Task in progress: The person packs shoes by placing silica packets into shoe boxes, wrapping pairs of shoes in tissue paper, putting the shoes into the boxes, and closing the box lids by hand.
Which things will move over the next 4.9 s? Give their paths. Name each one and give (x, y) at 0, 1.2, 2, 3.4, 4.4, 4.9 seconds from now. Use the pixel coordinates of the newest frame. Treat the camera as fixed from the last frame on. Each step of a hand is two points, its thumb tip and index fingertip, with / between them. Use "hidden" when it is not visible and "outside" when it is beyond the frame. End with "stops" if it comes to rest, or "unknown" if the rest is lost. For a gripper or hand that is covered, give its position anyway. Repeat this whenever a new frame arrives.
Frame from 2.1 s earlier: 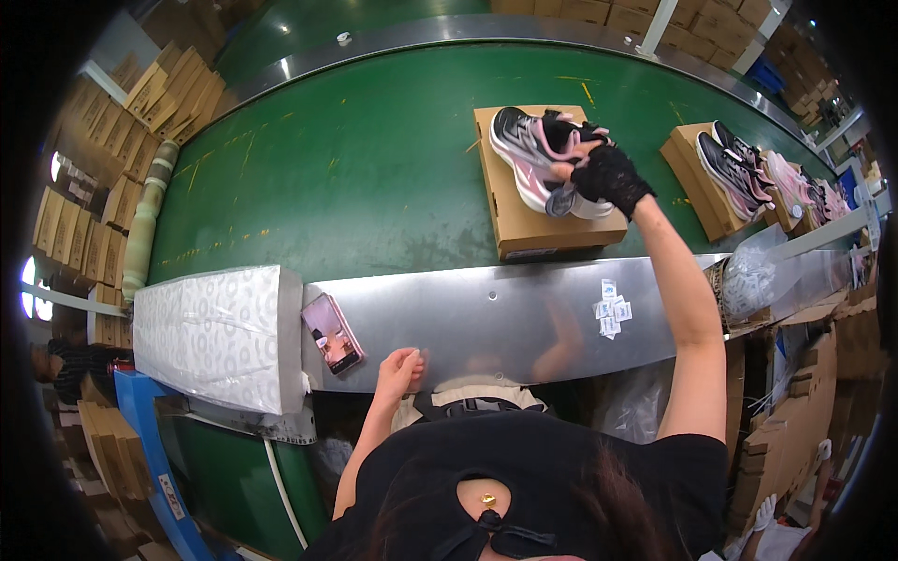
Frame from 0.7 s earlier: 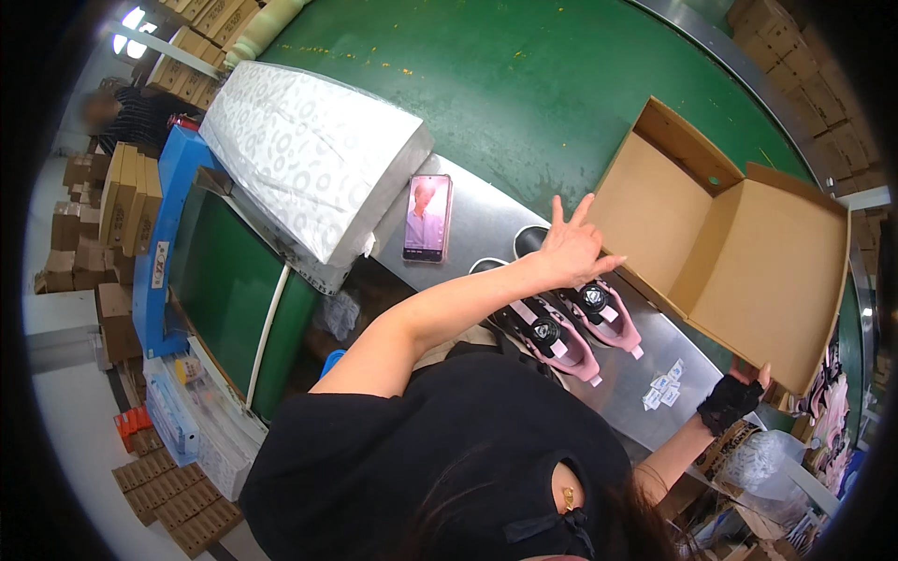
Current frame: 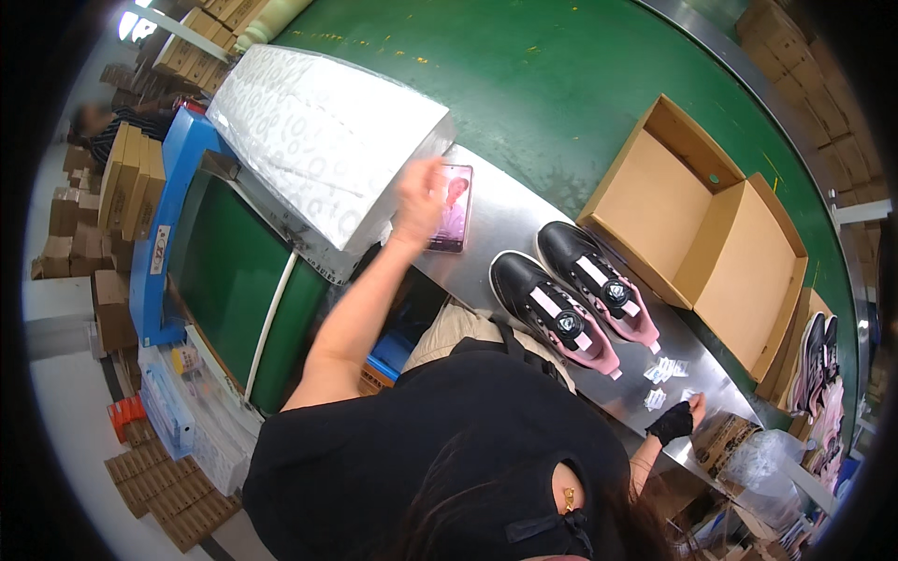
black and pink sneaker: (551, 311) (551, 311) (551, 311) (614, 184) hidden hidden
black and pink sneaker: (596, 283) (596, 283) (596, 283) (596, 283) (597, 271) (600, 152)
patterned tissue paper sheet: (326, 137) (353, 90) (694, 180) (697, 205) (678, 178) (678, 178)
white silica packet: (693, 403) (636, 194) hidden hidden hidden hidden
left hand: (439, 172)/(441, 165) (288, 14)/outside (594, 198)/(590, 183) (658, 125)/(652, 124) (570, 303)/(600, 243) (569, 185)/(559, 130)
right hand: (697, 394)/(702, 395) (617, 253)/(629, 233) (779, 358)/(775, 356) (601, 194)/(606, 200) (620, 320)/(628, 313) (687, 255)/(707, 235)

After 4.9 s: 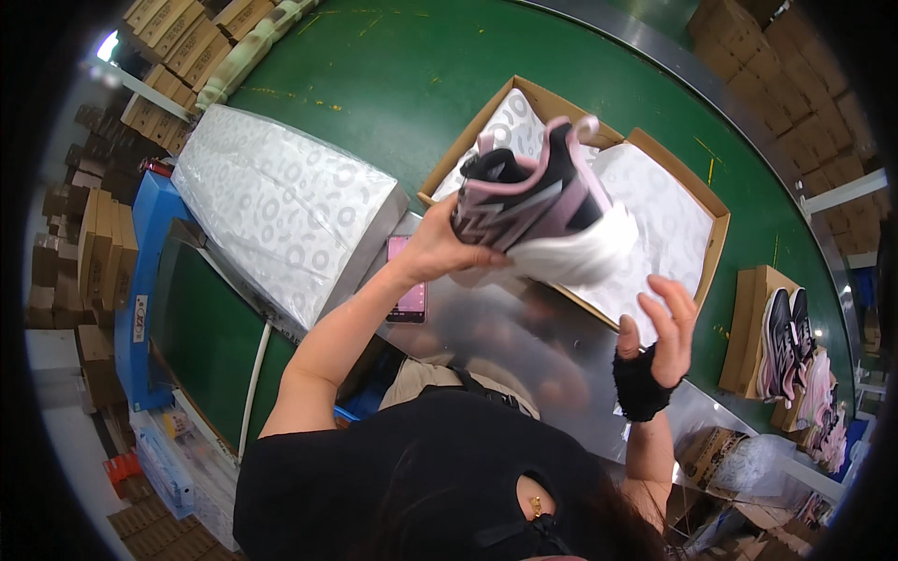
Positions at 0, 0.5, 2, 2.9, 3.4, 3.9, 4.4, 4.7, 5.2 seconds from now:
brown cardboard shoe box: (589, 203) (589, 203) (563, 198) (209, 440) (209, 440) (209, 440) hidden hidden hidden
black and pink sneaker: (540, 208) (579, 211) hidden hidden hidden hidden hidden hidden hidden
brown cardboard shoe box: (752, 332) (752, 332) (752, 332) (752, 332) (752, 332) (752, 332) (735, 323) (690, 321) (673, 303)
white silica packet: hidden hidden hidden (643, 388) (595, 381) (500, 329) stops
left hand: (507, 254)/(495, 194) (586, 215)/(559, 224) (435, 176)/(469, 182) (349, 314)/(365, 311) (555, 393)/(552, 374) (511, 338)/(502, 344) stops
right hand: (627, 315)/(646, 296) (601, 330)/(593, 323) (672, 293)/(710, 260) (626, 401)/(636, 386) (593, 403)/(613, 382) (702, 371)/(706, 364) (737, 362)/(729, 362) (672, 361)/(665, 354) (713, 340)/(740, 309)

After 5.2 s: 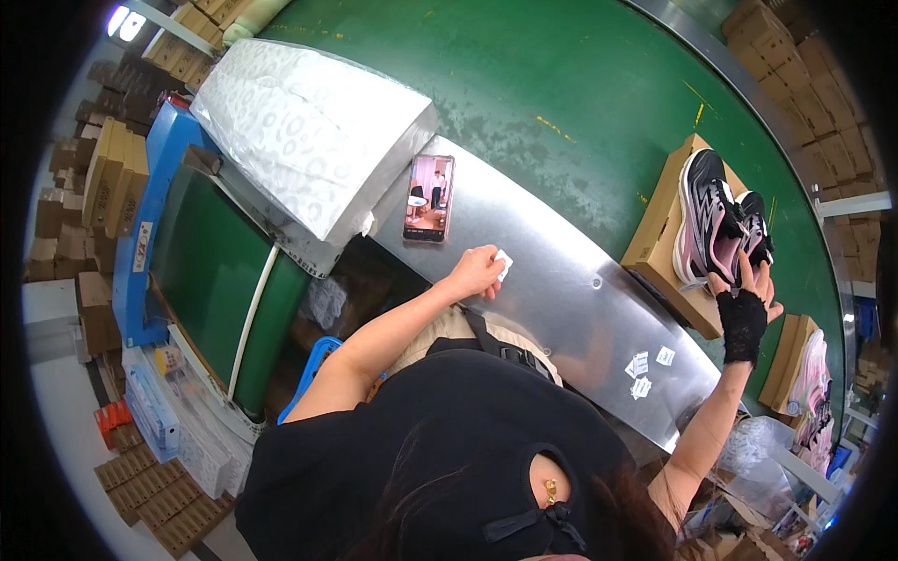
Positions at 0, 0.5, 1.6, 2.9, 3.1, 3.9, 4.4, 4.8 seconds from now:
brown cardboard shoe box: (673, 238) (673, 238) (690, 204) (652, 160) stops
black and pink sneaker: (707, 220) (666, 230) (537, 305) stops
black and pink sneaker: (754, 236) (722, 229) (581, 267) stops
white silica packet: (502, 264) (489, 256) (600, 223) (591, 204) (591, 204) hidden hidden hidden
patterned tissue paper sheet: (309, 133) (309, 133) (309, 133) (309, 133) (315, 127) (659, 124) (660, 169) (682, 207)
white silica packet: hidden hidden hidden (662, 358) (660, 352) (682, 272) (774, 311) hidden
left hand: (504, 262)/(500, 270) (497, 250)/(496, 259) (607, 230)/(597, 229) (342, 150)/(327, 137) (320, 137)/(316, 139) (696, 69)/(693, 70) (629, 214)/(663, 152) (535, 136)/(506, 85)
right hand: (715, 281)/(742, 252) (683, 278)/(710, 259) (668, 279)/(703, 248) (666, 358)/(667, 357) (670, 355)/(671, 354) (675, 263)/(682, 238) (792, 299)/(788, 298) (779, 388)/(772, 385)

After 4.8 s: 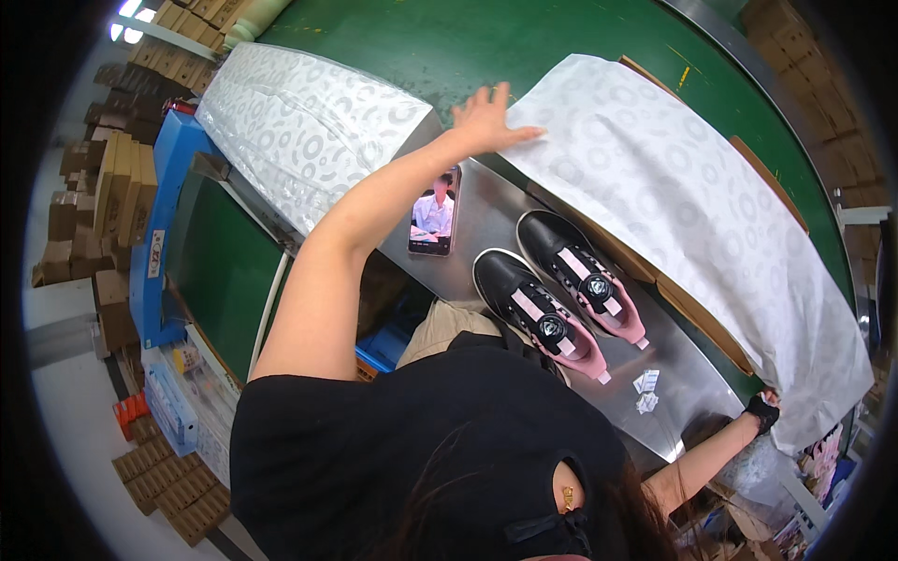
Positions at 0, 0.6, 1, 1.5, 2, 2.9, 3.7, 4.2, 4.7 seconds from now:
brown cardboard shoe box: (659, 273) (659, 273) (659, 273) (659, 273) (659, 273) (659, 273) (659, 273) (640, 157) (648, 152)
black and pink sneaker: (539, 314) (532, 313) (644, 208) (595, 196) hidden hidden hidden hidden hidden
black and pink sneaker: (582, 276) (582, 276) (582, 276) (582, 276) (582, 276) (502, 167) (617, 164) hidden hidden
patterned tissue paper sheet: (695, 210) (676, 198) (652, 165) (688, 191) (658, 180) (632, 103) (632, 103) hidden hidden
left hand: (538, 138)/(506, 84) (562, 144)/(558, 143) (518, 115)/(518, 115) (652, 153)/(649, 122) (576, 189)/(597, 161) (472, 211)/(456, 143) (618, 171)/(597, 168) (541, 118)/(546, 133) (592, 97)/(595, 123)
right hand: (787, 396)/(781, 393) (582, 365)/(588, 356) (646, 308)/(656, 289) (593, 184)/(607, 177) (701, 293)/(712, 286) (606, 196)/(606, 157) (599, 292)/(605, 273) (649, 276)/(657, 232) (683, 252)/(690, 200)

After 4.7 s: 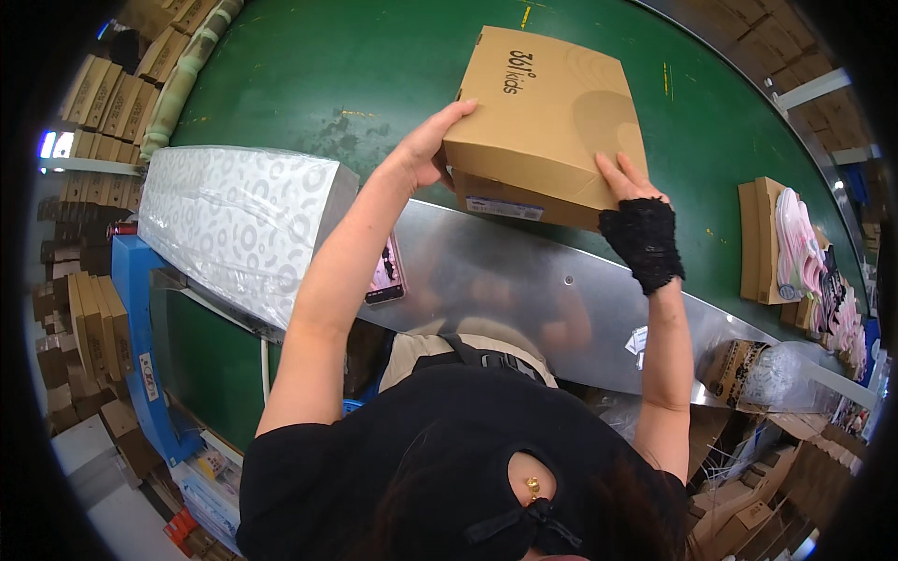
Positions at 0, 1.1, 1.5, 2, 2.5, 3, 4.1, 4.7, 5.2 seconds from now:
brown cardboard shoe box: (544, 129) (558, 179) (557, 174) (361, 217) (223, 393) (223, 393) hidden hidden hidden
brown cardboard shoe box: (761, 241) (761, 241) (761, 241) (761, 241) (761, 241) (761, 241) (746, 231) (668, 238) (642, 210)
pink and white sneaker: (811, 250) (811, 250) (811, 250) (811, 250) (811, 250) (811, 250) (811, 250) (811, 250) (740, 203)
white silica packet: hidden hidden hidden hidden hidden (524, 358) (495, 341) (470, 328) (473, 320)
left hand: (471, 98)/(488, 118) (499, 171)/(473, 160) (506, 162)/(508, 163) (247, 279)/(274, 250) (252, 345)/(272, 326) (539, 354)/(547, 357) (499, 342)/(502, 347) (465, 328)/(469, 330) (474, 332)/(470, 328)
right hand: (615, 210)/(604, 158) (548, 286)/(547, 248) (550, 277)/(551, 242) (561, 321)/(565, 307) (543, 309)/(539, 299) (548, 333)/(551, 313) (756, 273)/(745, 272) (678, 274)/(667, 264) (748, 223)/(759, 223)

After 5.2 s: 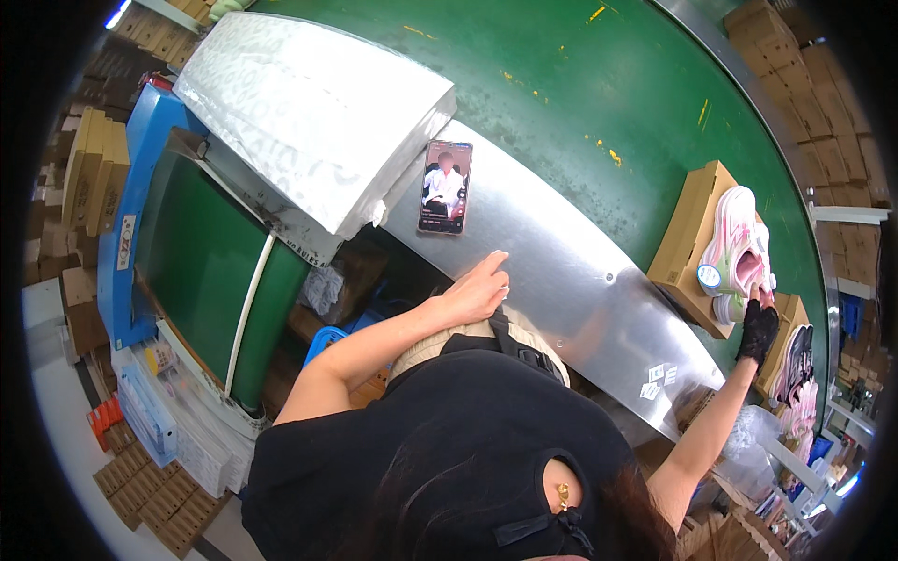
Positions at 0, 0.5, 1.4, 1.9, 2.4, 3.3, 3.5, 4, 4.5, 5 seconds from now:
brown cardboard shoe box: (690, 245) (690, 245) (701, 225) (685, 225) stops
pink and white sneaker: (731, 243) (702, 256) (556, 322) (556, 322) (556, 322) (556, 322) (556, 322) (556, 322) (554, 321) (731, 205)
pink and white sneaker: (756, 266) (740, 265) (605, 290) stops
white silica packet: (501, 280) (585, 233) (633, 227) (614, 162) (614, 162) hidden hidden hidden hidden hidden
patterned tissue paper sheet: (312, 112) (312, 112) (312, 112) (312, 112) (312, 112) (703, 151) (770, 196) (691, 187) (704, 226) (711, 201)
left hand: (506, 290)/(503, 285) (591, 239)/(589, 232) (644, 234)/(639, 228) (641, 235)/(643, 209) (346, 138)/(324, 122) (677, 41)/outside (861, 250)/(841, 194) (604, 177)/(597, 129) (574, 138)/(561, 136) (549, 127)/(536, 126)
right hand: (759, 284)/(766, 289) (715, 316)/(727, 303) (684, 300)/(719, 278) (689, 345)/(671, 338) (654, 338)/(649, 336) (671, 298)/(701, 239) (738, 250)/(758, 226) (765, 335)/(761, 332) (603, 361)/(608, 360) (737, 261)/(720, 252)

